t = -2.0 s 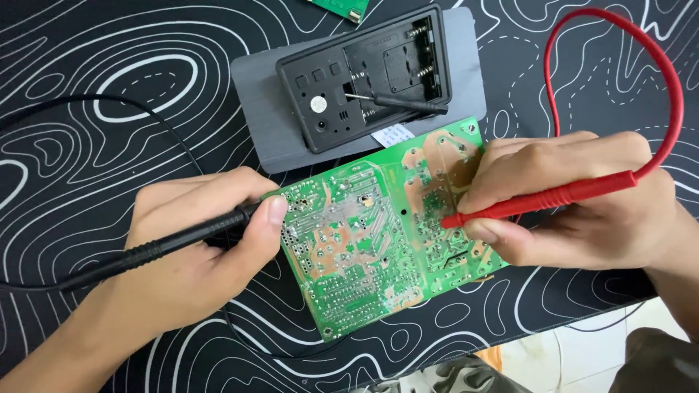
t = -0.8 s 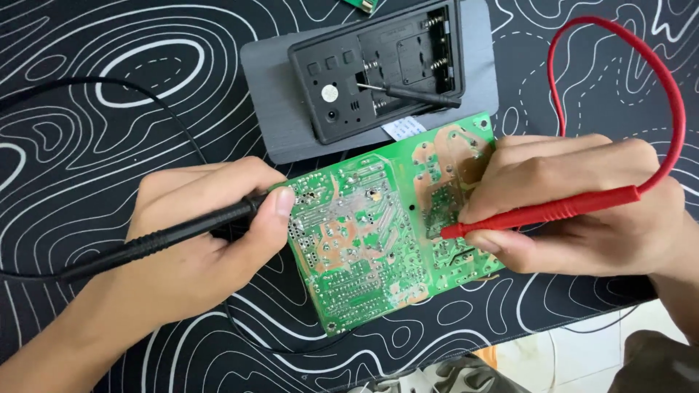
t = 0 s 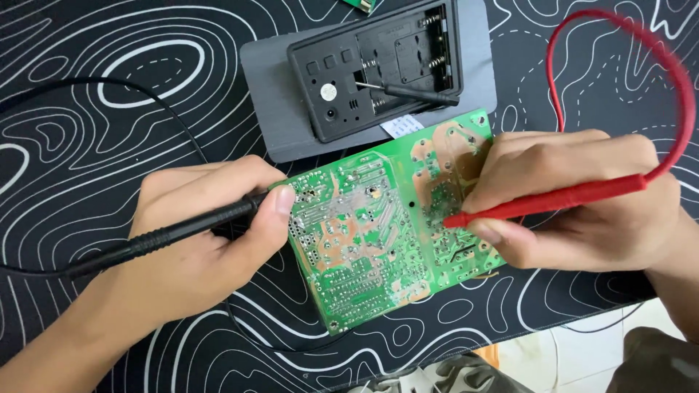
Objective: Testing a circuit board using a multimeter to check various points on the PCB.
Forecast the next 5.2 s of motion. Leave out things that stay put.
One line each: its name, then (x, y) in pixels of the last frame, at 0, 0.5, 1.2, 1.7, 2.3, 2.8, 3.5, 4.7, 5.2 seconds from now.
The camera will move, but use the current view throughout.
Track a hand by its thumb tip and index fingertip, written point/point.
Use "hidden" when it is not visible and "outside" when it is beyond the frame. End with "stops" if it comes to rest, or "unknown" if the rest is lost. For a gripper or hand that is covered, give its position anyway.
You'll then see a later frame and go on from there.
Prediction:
red multimeter probe: (546, 202) (535, 227) (552, 191) (568, 174) (598, 161) (605, 173) (573, 197) (581, 214) (625, 142)
black multimeter probe: (166, 235) (166, 233) (165, 234) (168, 234) (174, 214) (176, 209) (174, 206) (164, 195) (161, 195)
left hand: (284, 190)/(280, 217) (287, 190)/(282, 215) (286, 192)/(281, 216) (285, 190)/(281, 215) (286, 192)/(274, 221) (285, 192)/(274, 225) (287, 193)/(281, 223) (255, 181)/(286, 226) (255, 176)/(288, 214)
right hand: (477, 237)/(476, 211) (463, 239)/(459, 221) (475, 205)/(464, 192) (483, 195)/(471, 191) (519, 175)/(523, 158) (527, 172)/(532, 175) (512, 211)/(506, 198) (524, 247)/(498, 227) (549, 166)/(546, 144)

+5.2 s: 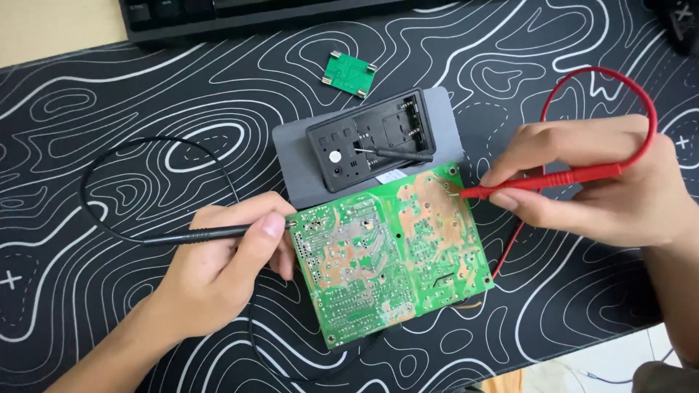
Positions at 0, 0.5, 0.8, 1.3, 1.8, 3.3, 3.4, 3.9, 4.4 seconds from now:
red multimeter probe: (542, 182) (540, 174) (547, 177) (552, 186) (551, 173) (529, 173) (527, 175) (507, 183) (512, 193)
right hand: (493, 202)/(490, 187) (491, 189)/(487, 177) (499, 189)/(497, 186) (502, 195)/(505, 203) (497, 179)/(498, 181) (482, 174)/(484, 169) (480, 172)/(481, 169) (464, 180)/(465, 178) (467, 190)/(465, 190)

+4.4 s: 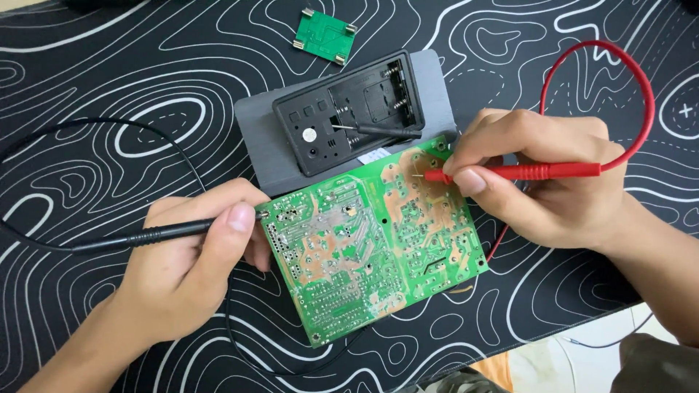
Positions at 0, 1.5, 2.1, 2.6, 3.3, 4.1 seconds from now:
red multimeter probe: (513, 172) (496, 203) (498, 216) (495, 225) (501, 207) (511, 198)
right hand: (463, 170)/(461, 169) (442, 211)/(438, 207) (443, 219)/(438, 217) (441, 226)/(436, 230) (449, 211)/(442, 209) (461, 202)/(455, 202)

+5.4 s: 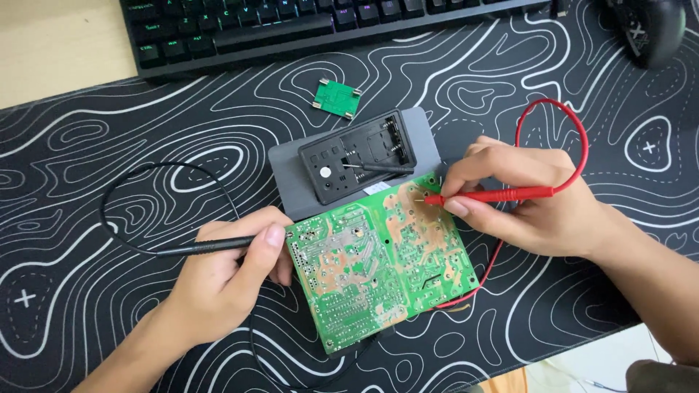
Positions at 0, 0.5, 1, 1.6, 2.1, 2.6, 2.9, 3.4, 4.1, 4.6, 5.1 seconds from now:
red multimeter probe: (489, 195) (489, 197) (499, 206) (494, 198) (459, 260) (436, 325) (445, 326) (360, 299) (344, 333) (341, 332) (359, 297)
black multimeter probe: (220, 245) (219, 246) (218, 244) (217, 245) (248, 191) stops
left hand: (279, 230)/(297, 259) (278, 229)/(297, 260) (279, 230)/(295, 261) (279, 230)/(293, 262) (319, 293)/(261, 332) (410, 315)/(376, 321) (404, 313)/(381, 298) (351, 286)/(358, 295) (367, 292)/(373, 290) (359, 301)/(364, 295) (356, 303)/(357, 296)
right hand: (450, 207)/(447, 196) (450, 210)/(445, 199) (460, 210)/(464, 213) (457, 205)/(454, 198) (425, 266)/(415, 244) (407, 348)/(395, 311) (435, 354)/(391, 308) (460, 279)/(433, 255) (462, 220)/(457, 220) (478, 107)/(468, 109) (403, 97)/(393, 108)

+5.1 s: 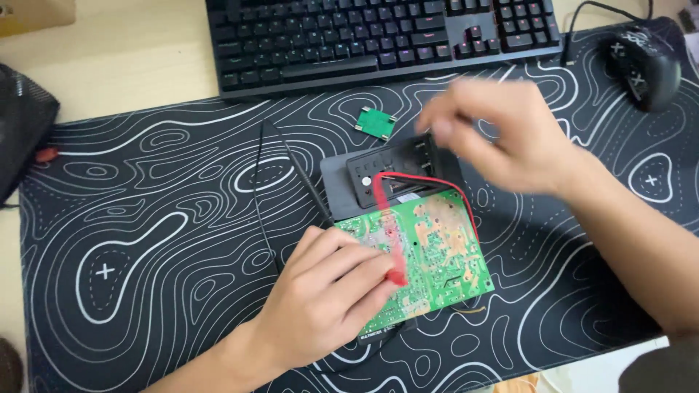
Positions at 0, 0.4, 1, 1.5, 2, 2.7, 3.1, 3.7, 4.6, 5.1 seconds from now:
red multimeter probe: (395, 276) (441, 241) (488, 191) (487, 198) (486, 203) (489, 211) stops
left hand: (394, 279)/(393, 276) (422, 275)/(410, 249) (248, 69)/(234, 34) (344, 80)/(340, 43) (333, 79)/(326, 41) (336, 78)/(318, 30) (340, 81)/(323, 32) (346, 73)/(326, 31) (410, 48)/outside (440, 33)/outside
right hand: (438, 123)/(428, 131) (437, 254)/(427, 251) (484, 188)/(475, 187) (487, 200)/(477, 195) (487, 206)/(474, 199) (472, 224)/(462, 211) stops

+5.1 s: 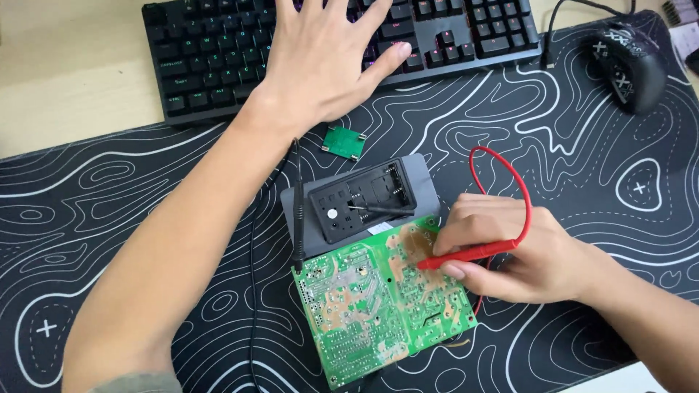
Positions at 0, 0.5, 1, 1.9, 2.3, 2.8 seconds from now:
red multimeter probe: (467, 254) (469, 258) (467, 267) stops
right hand: (445, 267)/(436, 257) (444, 271)/(436, 259) (438, 283)/(434, 269) (435, 279)/(430, 269) stops

